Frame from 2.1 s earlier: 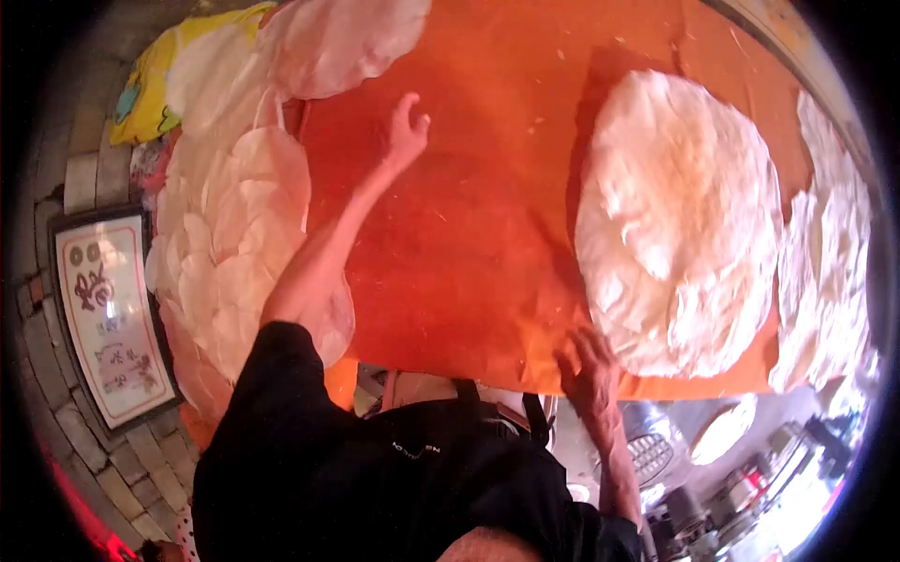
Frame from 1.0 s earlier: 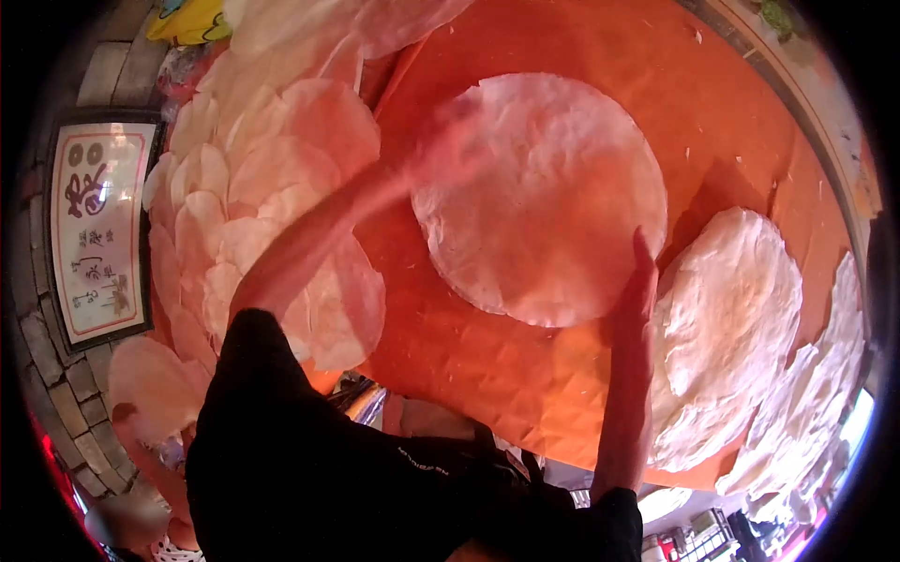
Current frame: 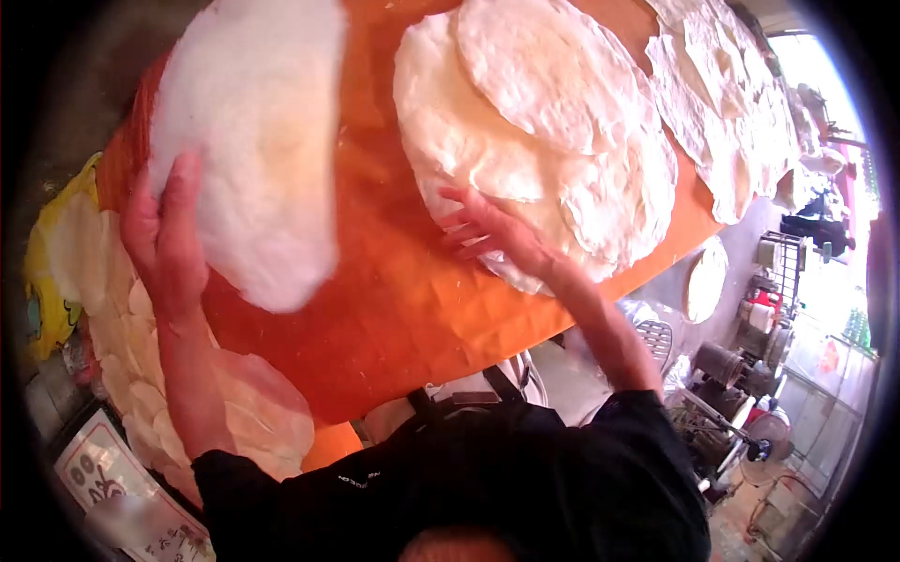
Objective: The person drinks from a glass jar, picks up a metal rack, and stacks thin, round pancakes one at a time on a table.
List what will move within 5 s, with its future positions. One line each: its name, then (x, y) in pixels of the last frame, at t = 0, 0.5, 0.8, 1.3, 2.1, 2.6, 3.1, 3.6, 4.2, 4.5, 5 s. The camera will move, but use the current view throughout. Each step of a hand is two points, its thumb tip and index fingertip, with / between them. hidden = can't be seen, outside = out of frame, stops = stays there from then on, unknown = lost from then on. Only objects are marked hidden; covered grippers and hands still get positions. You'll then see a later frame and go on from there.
thin round pancake: (253, 148) (519, 162) (513, 153) (513, 153) hidden hidden hidden hidden hidden hidden hidden
thin round pancake: (263, 407) (263, 407) (263, 407) (244, 401) (498, 228) hidden hidden hidden hidden hidden hidden
thin round pancake: hidden hidden (230, 447) (211, 457) (239, 443) (509, 170) (506, 148) (506, 148) hidden hidden hidden
thin round pancake: hidden hidden hidden hidden hidden (197, 390) (197, 390) (178, 400) (202, 361) (266, 303) (279, 268)
thin round pancake: hidden hidden hidden hidden (176, 325) (176, 325) (176, 325) (176, 325) (167, 317) (233, 288) (260, 249)
thin round pancake: hidden hidden hidden hidden hidden hidden hidden hidden hidden (160, 381) (135, 360)
left hand: (176, 163)/(185, 139) (361, 268)/(350, 250) (286, 384)/(257, 382) (270, 426)/(251, 428) (246, 438)/(239, 424) (353, 284)/(353, 253) (270, 391)/(243, 394) (218, 438)/(213, 435) (209, 411)/(200, 411) (184, 373)/(170, 375) (162, 394)/(157, 393)
right hand: (471, 192)/(451, 194) (618, 147)/(628, 130) (569, 180)/(585, 145) (240, 378)/(241, 362) (519, 3)/outside (625, 182)/(590, 156) (618, 122)/(619, 112) (250, 321)/(258, 308) (206, 328)/(205, 318) (275, 275)/(277, 260) (262, 202)/(262, 187)

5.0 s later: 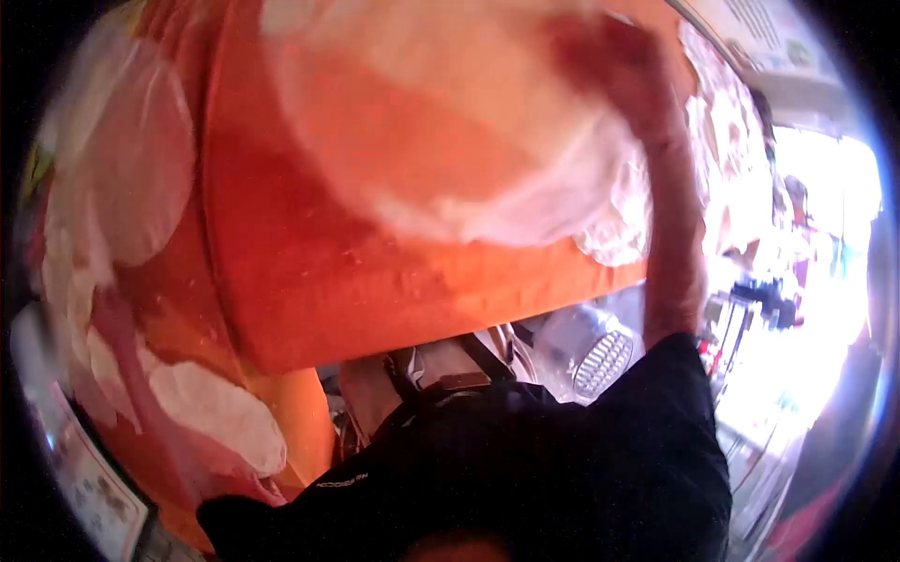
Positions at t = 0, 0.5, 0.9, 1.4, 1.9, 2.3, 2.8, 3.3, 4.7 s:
thin round pancake: (450, 124) (695, 166) hidden hidden hidden hidden hidden hidden hidden
thin round pancake: (457, 91) (706, 160) hidden hidden hidden hidden hidden hidden hidden
thin round pancake: (91, 239) (393, 169) (689, 158) (610, 160) hidden hidden hidden hidden hidden
thin round pancake: (145, 152) (145, 152) (145, 152) (145, 152) (145, 152) (129, 198) (404, 101) (716, 112) (208, 52)
thin round pancake: (218, 414) (218, 414) (218, 414) (218, 414) (218, 414) (118, 395) (182, 336) (427, 189) hidden
left hand: (113, 294)/(106, 292) (295, 154)/(283, 127) (618, 85)/(603, 72) (226, 322)/(201, 321) (144, 337)/(120, 351) (107, 339)/(95, 338) (175, 385)/(160, 367) (392, 265)/(417, 190) (138, 320)/(135, 311)
right hand: (576, 49)/(573, 40) (656, 201)/(668, 182) (573, 314)/(577, 291) (466, 312)/(457, 289) (205, 164)/(209, 153) (154, 136)/(167, 130) (511, 46)/(513, 53) (649, 115)/(660, 92) (334, 152)/(332, 119)

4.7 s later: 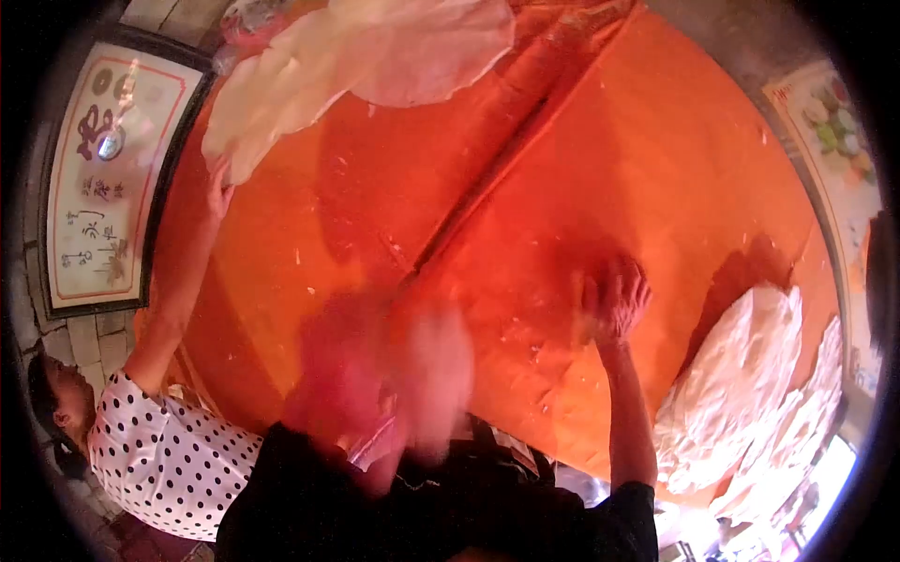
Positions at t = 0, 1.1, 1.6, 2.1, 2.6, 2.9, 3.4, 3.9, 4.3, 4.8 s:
thin round pancake: (433, 49) (444, 55) (501, 130) (500, 132) (498, 134) (498, 134) (733, 328) (737, 422) hidden hidden
thin round pancake: hidden outside outside outside (381, 10) (367, 28) (375, 29) (784, 389) (782, 448) (724, 403)
thin round pancake: (330, 49) (330, 49) (330, 49) (330, 49) (330, 49) (326, 52) (338, 53) (726, 371) (772, 439) (720, 398)
left hand: (489, 349)/(480, 331) (436, 103)/(437, 96) (440, 22)/outside (443, 8)/outside outside (335, 96)/(334, 76) (319, 73)/(319, 41) (749, 206)/(754, 143) (820, 377)/(825, 355) (694, 363)/(691, 342)
right hand: (594, 279)/(613, 257) (492, 51)/(484, 60) (567, 153)/(562, 159) (566, 160)/(560, 158) (565, 167)/(563, 165) (567, 168)/(565, 167) (801, 348)/(801, 338) (687, 442)/(707, 431) (621, 494)/(643, 490) (623, 507)/(625, 502)

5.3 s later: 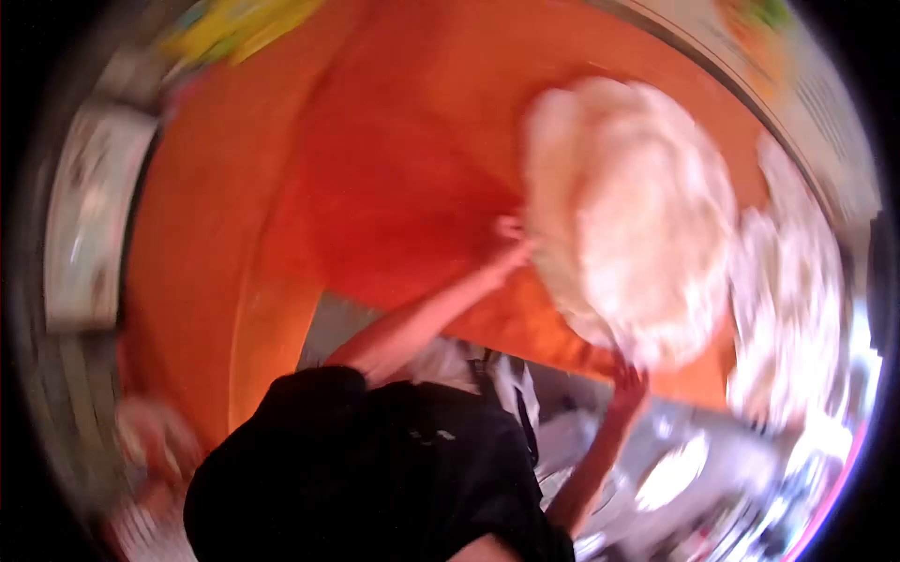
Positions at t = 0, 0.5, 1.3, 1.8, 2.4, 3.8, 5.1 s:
stack of thin round pancakes: (630, 222) (615, 245) (667, 280) (674, 289) (670, 280) (656, 220) (640, 240)
left hand: (540, 241)/(523, 227) (559, 281)/(547, 270) (588, 325)/(591, 326) (625, 312)/(629, 298) (619, 282)/(641, 276) (616, 232)/(621, 227) (624, 272)/(627, 229)
right hand: (645, 373)/(638, 360) (662, 349)/(642, 349) (671, 343)/(656, 331) (694, 337)/(673, 323) (641, 358)/(641, 346) (667, 213)/(682, 192) (714, 336)/(689, 319)

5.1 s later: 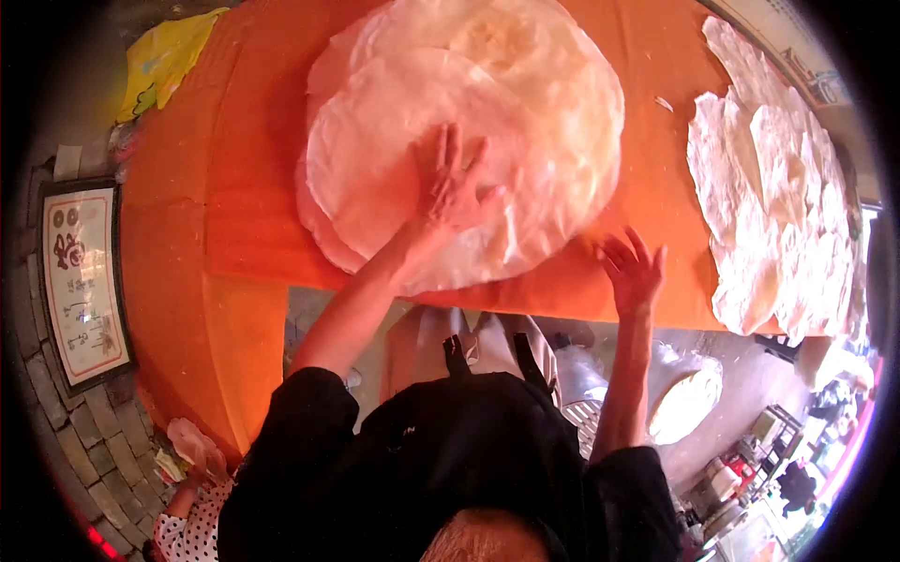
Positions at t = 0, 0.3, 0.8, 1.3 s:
stack of thin round pancakes: (461, 140) (531, 157) (536, 162) (655, 195)
left hand: (497, 186)/(484, 135) (530, 195)/(530, 150) (525, 196)/(532, 154) (693, 288)/(704, 268)
right hand: (660, 242)/(624, 227) (653, 330)/(637, 315) (721, 361)/(715, 354) (759, 319)/(750, 321)

